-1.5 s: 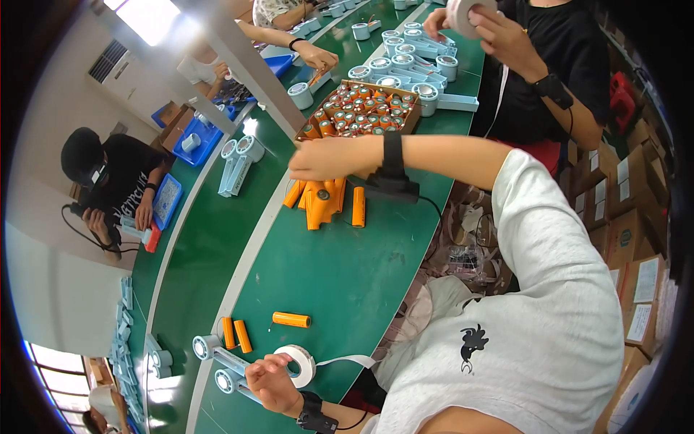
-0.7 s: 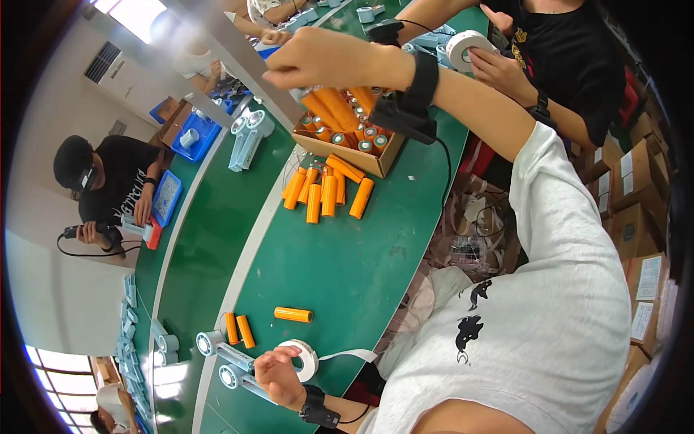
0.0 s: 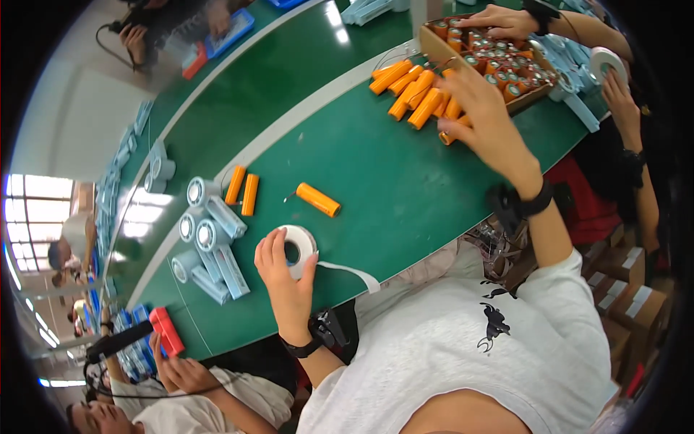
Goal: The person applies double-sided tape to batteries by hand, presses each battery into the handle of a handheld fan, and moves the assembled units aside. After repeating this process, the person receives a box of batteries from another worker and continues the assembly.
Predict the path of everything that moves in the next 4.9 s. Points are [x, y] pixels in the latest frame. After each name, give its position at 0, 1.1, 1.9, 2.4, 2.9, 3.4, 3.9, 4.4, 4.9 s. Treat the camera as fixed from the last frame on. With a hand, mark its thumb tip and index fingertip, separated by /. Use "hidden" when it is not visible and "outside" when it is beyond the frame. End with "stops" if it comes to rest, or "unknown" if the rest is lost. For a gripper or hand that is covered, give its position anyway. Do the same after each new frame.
white double-sided tape roll: [294, 251] [304, 238] [304, 238] [307, 237] [265, 267] [256, 272] [267, 262] [281, 250] [307, 147]
orange battery with wire lead: [454, 130] [457, 173] [463, 164] [451, 193] [454, 171] stops
orange battery with wire lead: [318, 199] [318, 199] [318, 199] [318, 199] [310, 198] hidden hidden hidden [442, 209]
pair of orange batteries: [243, 190] [243, 190] [243, 190] [243, 190] [243, 190] [230, 201] [239, 222] [447, 144] [461, 142]
pair of light blue handheld fans: [158, 168] [168, 150] [298, 158] [298, 148] stops
left hand: [311, 259]/[281, 234] [177, 160]/[157, 158] [272, 185]/[286, 138] [324, 264]/[307, 244] [297, 285]/[278, 270] [272, 286]/[252, 274] [253, 279]/[243, 269] [310, 260]/[276, 242] [348, 179]/[332, 146]
right hand: [446, 124]/[444, 81] [471, 175]/[479, 162] [453, 182]/[456, 172] [459, 212]/[453, 179] [332, 231]/[322, 222] [247, 223]/[240, 206] [254, 223]/[253, 216] [452, 152]/[454, 116] [418, 227]/[423, 215]

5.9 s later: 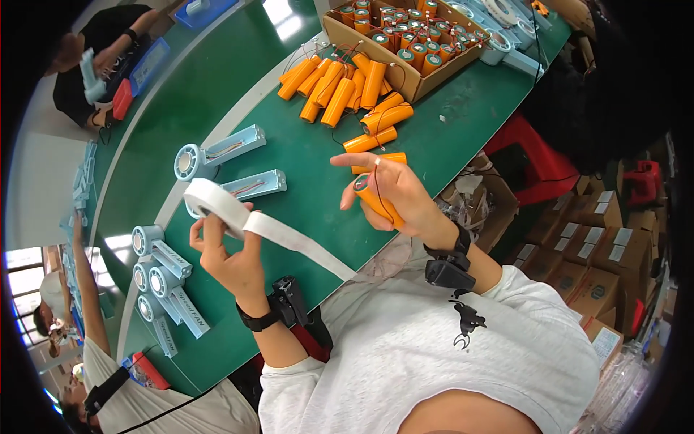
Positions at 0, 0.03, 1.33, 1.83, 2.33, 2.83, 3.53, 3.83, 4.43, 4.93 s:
white double-sided tape roll: [218, 207] [225, 205] [254, 203] [268, 232] [277, 231] [302, 226] [265, 210] stops
orange battery with wire lead: [378, 202] [379, 199] [355, 176] [367, 198] [310, 176] [333, 155] [366, 128] [340, 107] [271, 118] [255, 131]
light blue handheld fan: [155, 246] [155, 246] [155, 246] [155, 246] [155, 246] [155, 246] [203, 142] [255, 137] [251, 140] [254, 142]
left hand: [257, 217]/[236, 206] [263, 217]/[242, 206] [288, 225]/[273, 201] [298, 252]/[282, 227] [307, 254]/[293, 231] [320, 252]/[311, 233] [209, 180]/[188, 153] [237, 160]/[246, 133] [239, 137]/[238, 132] [238, 138]/[237, 133]
right hand: [366, 192]/[332, 170] [370, 186]/[333, 168] [333, 215]/[333, 177] [356, 223]/[349, 204] [302, 185]/[296, 170] [344, 77]/[337, 74] [369, 131]/[372, 102] [341, 110]/[334, 75] [274, 124]/[270, 112] [264, 133]/[260, 127]

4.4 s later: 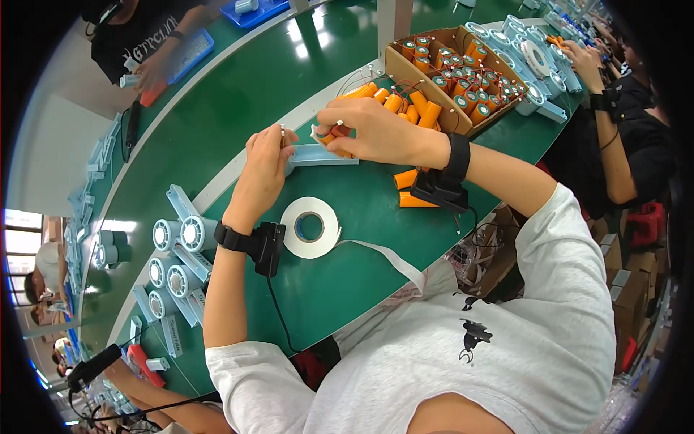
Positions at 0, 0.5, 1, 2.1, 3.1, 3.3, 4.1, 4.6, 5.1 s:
white double-sided tape roll: [310, 227] [310, 227] [310, 227] [310, 227] [310, 227] [310, 227] [267, 221] [295, 222] [299, 228]
orange battery with wire lead: [419, 200] [419, 200] [419, 200] [419, 200] [419, 200] [413, 212] [421, 256] [353, 215] [345, 197]
orange battery with wire lead: [334, 140] [316, 150] [324, 147] hidden [238, 85] [252, 91] [344, 76] stops
light blue handheld fan: [308, 156] [311, 160] [310, 157] [306, 163] [221, 102] [237, 102] [317, 92] stops
left hand: [289, 150]/[289, 145] [287, 151]/[287, 145] [287, 150]/[286, 145] [281, 143]/[279, 139] [215, 126]/[205, 108] [230, 122]/[211, 102] [309, 248]/[294, 224] [320, 250]/[311, 230] [330, 248]/[314, 227]
right hand: [331, 144]/[330, 132] [317, 151]/[316, 145] [325, 148]/[320, 143] [305, 151]/[291, 150] [401, 183]/[399, 165] [418, 217]/[420, 202] [387, 276]/[395, 272] [343, 227]/[330, 201] [332, 170]/[310, 161]

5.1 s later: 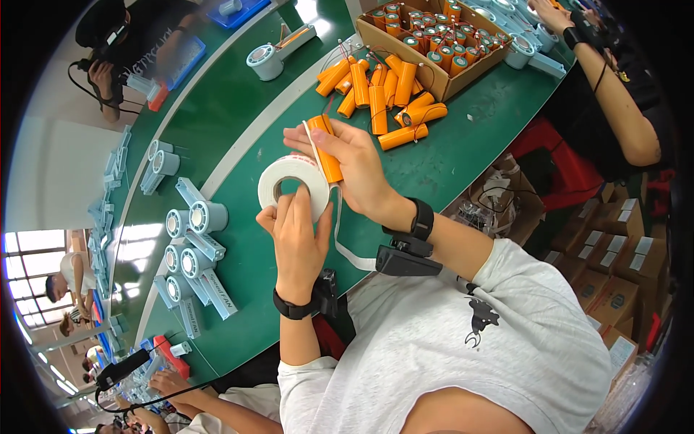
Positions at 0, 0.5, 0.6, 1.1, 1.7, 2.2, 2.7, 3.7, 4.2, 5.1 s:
white double-sided tape roll: [293, 189] [279, 243] [283, 251] [296, 251] stops
orange battery with wire lead: [325, 149] [345, 92] [353, 104] [360, 99] [357, 127] [414, 136] [359, 148] [353, 166] hidden hidden
light blue handheld fan: [162, 167] [162, 167] [162, 167] [177, 139] [276, 169] [317, 159] [328, 163] [330, 164] [315, 158] [332, 148]
light blue handheld fan: [156, 153] [156, 153] [156, 153] [165, 134] [239, 169] [239, 180] stops
left hand: [326, 207]/[306, 187] [299, 254]/[289, 245] [277, 247]/[268, 238] [180, 160]/[174, 128] [271, 197]/[247, 157] [305, 168]/[272, 148] [317, 171]/[321, 160] [303, 148]/[302, 138] [305, 142]/[305, 131] [318, 149]/[322, 136]
right hand: [313, 128]/[295, 126] [353, 66]/[321, 61] [355, 87]/[325, 80] [363, 122]/[346, 116] [339, 122]/[326, 111] [396, 138]/[401, 119] [358, 148]/[365, 130] [338, 156]/[335, 149] [335, 165]/[329, 157] [354, 170]/[356, 160]

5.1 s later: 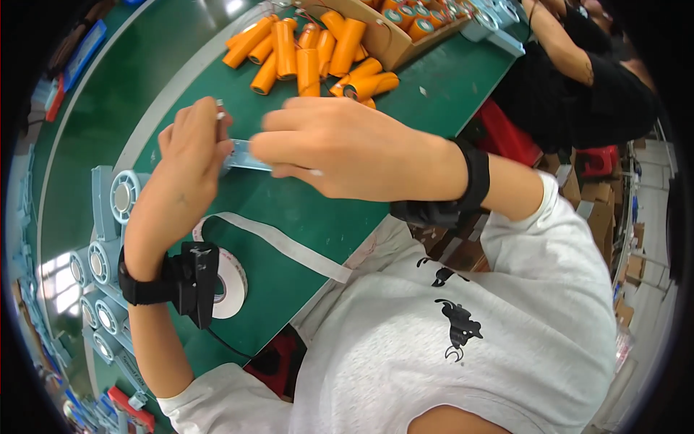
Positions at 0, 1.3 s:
light blue handheld fan: [243, 155] [137, 81]
orange battery with wire lead: [368, 104] [320, 159]
left hand: [220, 144]/[224, 124] [126, 102]/[124, 68]
right hand: [274, 170]/[276, 156] [334, 152]/[322, 145]

